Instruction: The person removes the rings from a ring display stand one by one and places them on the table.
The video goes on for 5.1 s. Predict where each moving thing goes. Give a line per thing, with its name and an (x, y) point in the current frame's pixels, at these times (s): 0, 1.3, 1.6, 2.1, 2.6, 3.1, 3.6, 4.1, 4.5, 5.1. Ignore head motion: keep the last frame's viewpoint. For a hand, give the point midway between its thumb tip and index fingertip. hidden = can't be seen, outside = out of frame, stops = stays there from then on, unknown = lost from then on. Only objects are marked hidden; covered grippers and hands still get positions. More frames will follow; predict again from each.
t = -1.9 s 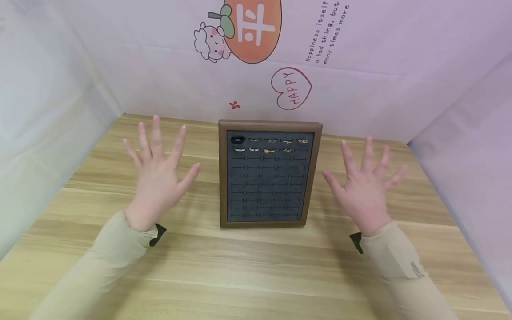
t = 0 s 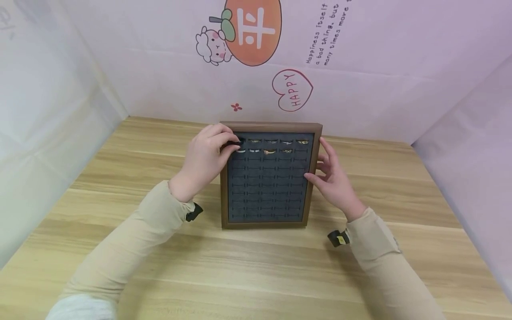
black ring: (239, 141) (236, 144) (231, 148) (205, 160) (179, 171) (159, 176) (151, 179) (150, 183) stops
left hand: (244, 144) (238, 148) (233, 154) (208, 167) (182, 176) (164, 182) (157, 185) stops

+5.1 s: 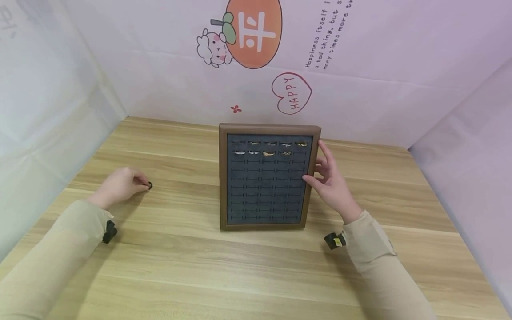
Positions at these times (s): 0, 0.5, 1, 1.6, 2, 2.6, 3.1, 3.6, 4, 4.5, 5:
left hand: (153, 187) (158, 178) (174, 169) (203, 161) (227, 159) (246, 157) stops

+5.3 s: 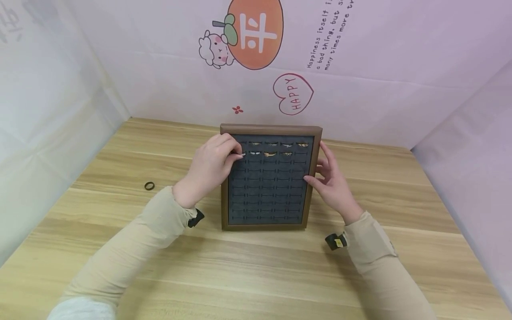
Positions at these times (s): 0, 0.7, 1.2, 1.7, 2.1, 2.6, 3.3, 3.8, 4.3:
thin silver ring: (242, 155) (241, 155) (238, 158) (229, 159) (217, 162) (190, 164) (165, 176) (164, 182) (165, 184)
left hand: (245, 154) (244, 156) (241, 158) (232, 160) (221, 163) (194, 165) (169, 177) (169, 183) (171, 185)

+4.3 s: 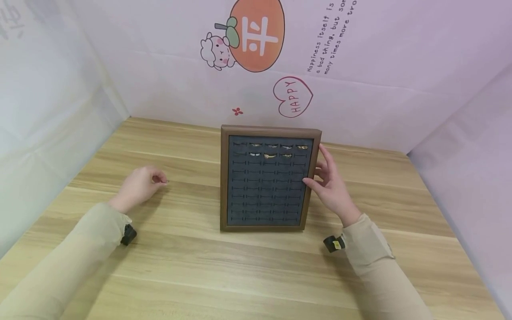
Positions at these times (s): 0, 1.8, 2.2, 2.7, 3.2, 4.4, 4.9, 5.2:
left hand: (170, 185) (170, 188) (169, 175) (170, 160) (173, 151) (218, 158) (245, 159) (254, 161)

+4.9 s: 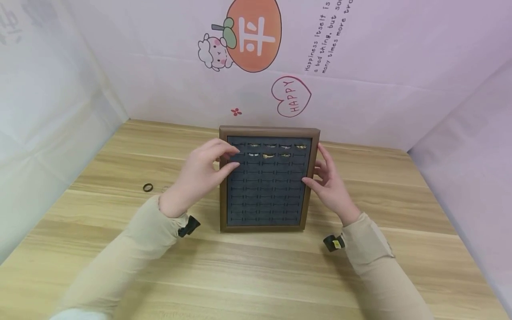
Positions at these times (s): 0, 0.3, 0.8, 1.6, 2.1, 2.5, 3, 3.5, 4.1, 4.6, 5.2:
silver ring with ornament: (254, 156) (254, 156) (254, 156) (255, 155) (256, 155) (255, 156) (255, 158) (249, 159) (226, 161) (198, 164) (164, 173)
left hand: (243, 159) (252, 161) (259, 158) (260, 156) (260, 156) (258, 156) (257, 158) (252, 160) (228, 163) (201, 167) (169, 175)

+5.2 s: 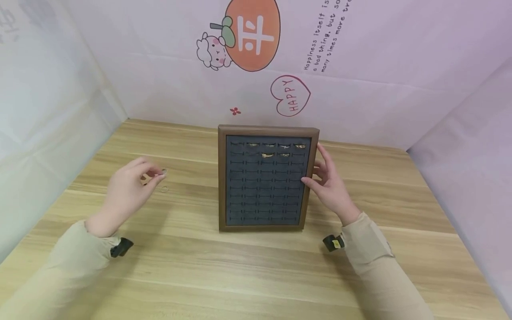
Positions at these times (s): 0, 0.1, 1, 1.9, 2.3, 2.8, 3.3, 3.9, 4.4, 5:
silver ring with ornament: (163, 173) (158, 175) (137, 193) (138, 200) (138, 201) (138, 202) (137, 201) (137, 201) hidden hidden
left hand: (168, 175) (163, 179) (142, 196) (143, 203) (144, 204) (145, 202) (146, 184) (163, 170) (188, 158) (227, 154)

